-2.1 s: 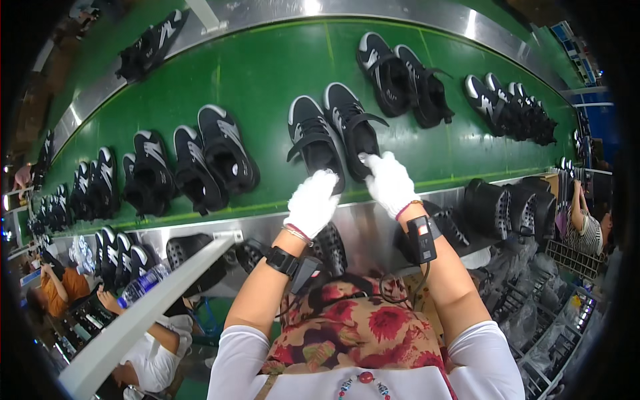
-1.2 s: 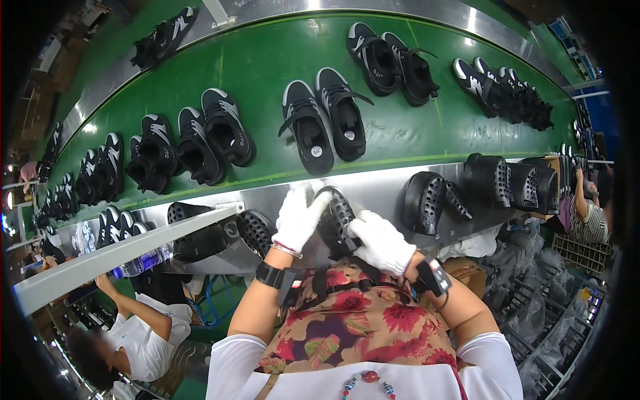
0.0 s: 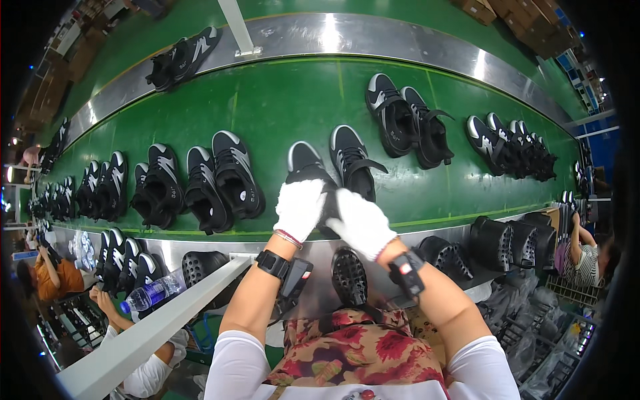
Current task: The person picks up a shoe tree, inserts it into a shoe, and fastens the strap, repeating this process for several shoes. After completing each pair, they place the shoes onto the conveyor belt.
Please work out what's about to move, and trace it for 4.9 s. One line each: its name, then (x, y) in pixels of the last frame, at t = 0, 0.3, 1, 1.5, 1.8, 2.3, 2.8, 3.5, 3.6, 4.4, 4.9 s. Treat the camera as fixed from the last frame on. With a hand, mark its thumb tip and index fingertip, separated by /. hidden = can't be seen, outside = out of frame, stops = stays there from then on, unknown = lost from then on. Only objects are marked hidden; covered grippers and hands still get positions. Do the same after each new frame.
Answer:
black and grey strap sneaker: (308, 170) (294, 173) (295, 175) (301, 185) (301, 186) (290, 169) (282, 184) stops
black and grey strap sneaker: (353, 163) (353, 163) (353, 163) (353, 163) (353, 163) (353, 163) (353, 163) (353, 163) (353, 163) (338, 164) (331, 163)
black perforated shoe tree: (329, 201) (315, 203) hidden hidden hidden hidden hidden hidden hidden hidden hidden
black perforated shoe tree: (436, 254) (436, 254) (436, 254) (436, 254) (436, 254) (436, 254) (440, 267) (456, 266) (457, 264) (372, 219) (353, 196)
left hand: (327, 195)/(323, 185) (312, 192)/(306, 183) (309, 198)/(304, 181) (274, 202)/(274, 201) (290, 202)/(290, 200) (298, 201)/(282, 189) (294, 200)/(269, 188) (433, 267)/(422, 252) (437, 269)/(430, 256) (341, 193)/(344, 173) (344, 184)/(342, 175)
right hand: (332, 219)/(342, 200) (314, 213)/(329, 185) (323, 182)/(323, 180) (315, 182)/(312, 174) (311, 184)/(308, 177) (303, 194)/(306, 189) (451, 256)/(453, 248) (456, 294)/(464, 282) (458, 295)/(467, 282) (388, 248)/(397, 215) (364, 211)/(373, 192)

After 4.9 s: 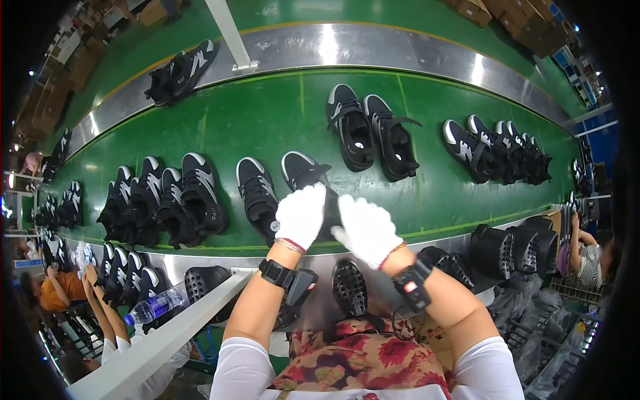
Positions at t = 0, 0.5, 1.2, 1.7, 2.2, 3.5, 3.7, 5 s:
black and grey strap sneaker: (306, 180) (311, 192) (305, 182) (311, 196) (310, 197) (276, 188) stops
black and grey strap sneaker: (351, 127) (351, 127) (351, 127) (351, 127) (351, 127) (354, 186) (354, 190) (338, 187)
black perforated shoe tree: (350, 288) (350, 288) (350, 288) (350, 288) (350, 288) (350, 288) (350, 288) (383, 291)
left hand: (320, 200)/(318, 191) (320, 222)/(291, 203) (309, 208)/(290, 195) (309, 215)/(301, 204) (305, 214)/(298, 210) (356, 202)/(355, 187) (354, 197)/(349, 190) (361, 267)/(349, 260)
right hand: (338, 227)/(347, 208) (334, 213)/(337, 184) (313, 215)/(309, 205) (335, 184)/(332, 182) (331, 208)/(332, 207) (373, 195)/(368, 189) (376, 188)/(368, 184) (392, 316)/(396, 301)

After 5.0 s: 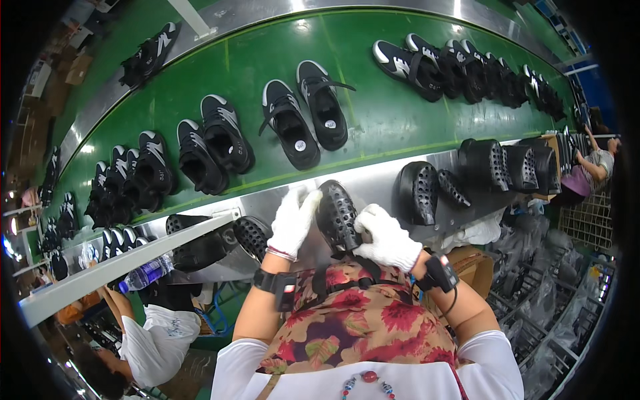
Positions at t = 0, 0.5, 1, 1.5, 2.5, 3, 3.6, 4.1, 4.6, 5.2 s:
black and grey strap sneaker: (290, 124) (290, 124) (283, 115) (284, 125) (273, 122) (277, 129) (256, 126) stops
black and grey strap sneaker: (322, 105) (322, 105) (322, 105) (322, 105) (322, 105) (322, 105) (322, 105) (322, 105) (322, 105) (296, 98)
black perforated shoe tree: (338, 215) (317, 171) (306, 139) hidden hidden hidden hidden hidden hidden hidden
black perforated shoe tree: (421, 192) (421, 192) (421, 192) (421, 192) (421, 192) (421, 192) (421, 192) (424, 189) (414, 176) (353, 148)
left hand: (314, 194)/(305, 190) (275, 153)/(274, 147) (295, 127)/(291, 118) (294, 153)/(270, 135) (288, 147)/(281, 125) (260, 147)/(261, 146) (265, 145)/(264, 138) (371, 166)/(371, 160) (415, 180)/(415, 168) (313, 130)/(306, 117)
right hand: (358, 247)/(360, 228) (323, 195)/(335, 155) (298, 151)/(311, 130) (300, 142)/(308, 117) (288, 120)/(287, 116) (283, 125)/(281, 118) (464, 142)/(463, 137) (435, 219)/(433, 207) (433, 210)/(433, 193) (363, 162)/(371, 132)

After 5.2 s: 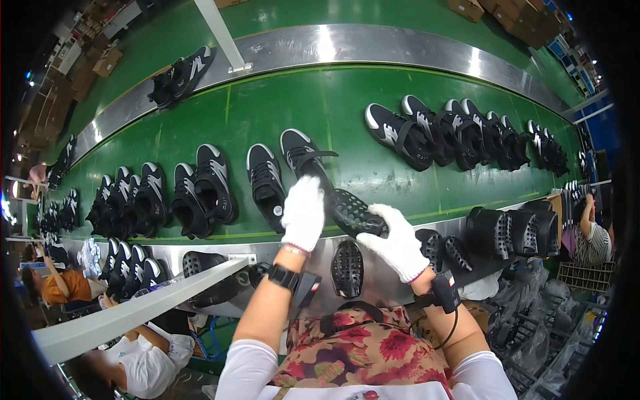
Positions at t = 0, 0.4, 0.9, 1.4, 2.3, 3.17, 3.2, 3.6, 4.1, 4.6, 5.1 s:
black and grey strap sneaker: (304, 162) (297, 154) (288, 152) (299, 168) (294, 158) (293, 171) (293, 172) (286, 171) (274, 176) stops
black and grey strap sneaker: (398, 136) (398, 136) (398, 136) (398, 136) (398, 136) (398, 136) (398, 136) (398, 136) (369, 133) (353, 164) (329, 169)
black and grey strap sneaker: (428, 129) (428, 129) (428, 129) (428, 129) (428, 129) (428, 129) (428, 129) (419, 125) (401, 140) (390, 161) (382, 175)
black perforated shoe tree: (355, 215) (320, 188) hidden hidden hidden hidden hidden hidden hidden hidden hidden
left hand: (318, 195)/(312, 181) (309, 173)/(304, 167) (302, 172)/(304, 164) (307, 193)/(280, 174) (304, 187)/(290, 170) (292, 185)/(281, 179) (292, 186)/(280, 178) (275, 186)/(266, 160) (385, 176)/(384, 162) (387, 193)/(389, 177) (380, 170)/(375, 164)
right hand: (361, 238)/(373, 207) (327, 210)/(338, 185) (308, 183)/(315, 168) (317, 184)/(320, 165) (321, 174)/(320, 162) (318, 178)/(313, 176) (317, 179)/(313, 177) (440, 154)/(437, 142) (399, 176)/(394, 167) (402, 194)/(400, 175) (402, 174)/(400, 168)

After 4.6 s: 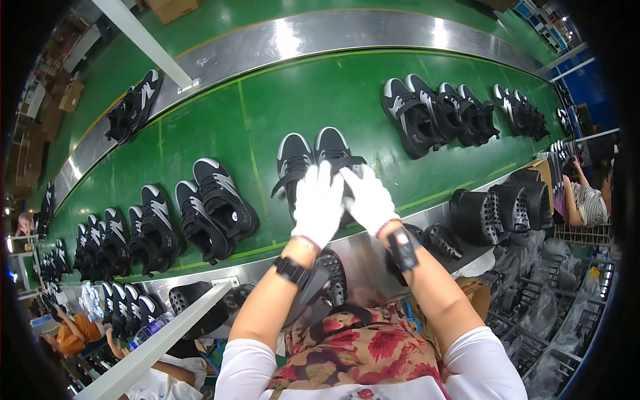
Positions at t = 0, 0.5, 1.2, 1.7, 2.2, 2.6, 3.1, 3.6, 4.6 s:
black and grey strap sneaker: (295, 172) (277, 179) stops
black and grey strap sneaker: (336, 160) (332, 177) (322, 177) (322, 177) (322, 177) (315, 166) (305, 155) (310, 174) (305, 181)
black perforated shoe tree: hidden hidden (409, 251) (404, 249) (393, 240) (359, 225) hidden hidden hidden
left hand: (336, 198)/(335, 180) (326, 173)/(322, 166) (331, 221)/(324, 206) (385, 236)/(375, 215) (392, 244)/(397, 233) (326, 204)/(318, 188) (315, 180)/(314, 172) (314, 199)/(290, 176) (300, 199)/(296, 184)
right hand: (355, 195)/(349, 174) (349, 174)/(348, 166) (425, 288)/(428, 276) (416, 282)/(421, 269) (409, 288)/(421, 255) (367, 254)/(378, 222) (318, 199)/(329, 185) (322, 198)/(328, 178) (326, 162)/(325, 161)

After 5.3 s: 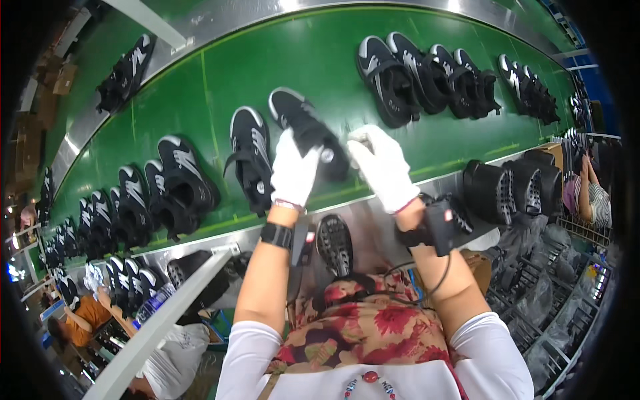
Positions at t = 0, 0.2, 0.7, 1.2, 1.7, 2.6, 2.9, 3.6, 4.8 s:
black and grey strap sneaker: (251, 160) (251, 160) (251, 160) (251, 160) (256, 153) (233, 155) (249, 167) (242, 165) (244, 173)
black perforated shoe tree: (335, 245) (335, 245) (336, 242) (326, 244) (321, 197) hidden hidden hidden hidden
left hand: (314, 149)/(291, 131) (290, 185)/(279, 174) (329, 235)/(309, 226) (308, 239)/(308, 225) (289, 187)/(276, 178) (257, 165)/(251, 161) (267, 190)/(239, 180) (259, 177)/(242, 166) (245, 187)/(225, 185)
right hand: (350, 153)/(351, 150) (366, 238)/(364, 233) (347, 271)/(352, 256) (336, 270)/(343, 227) (337, 219)/(347, 177) (259, 188)/(263, 165) (268, 179)/(272, 147) (250, 158)/(248, 150) (345, 125)/(346, 110)

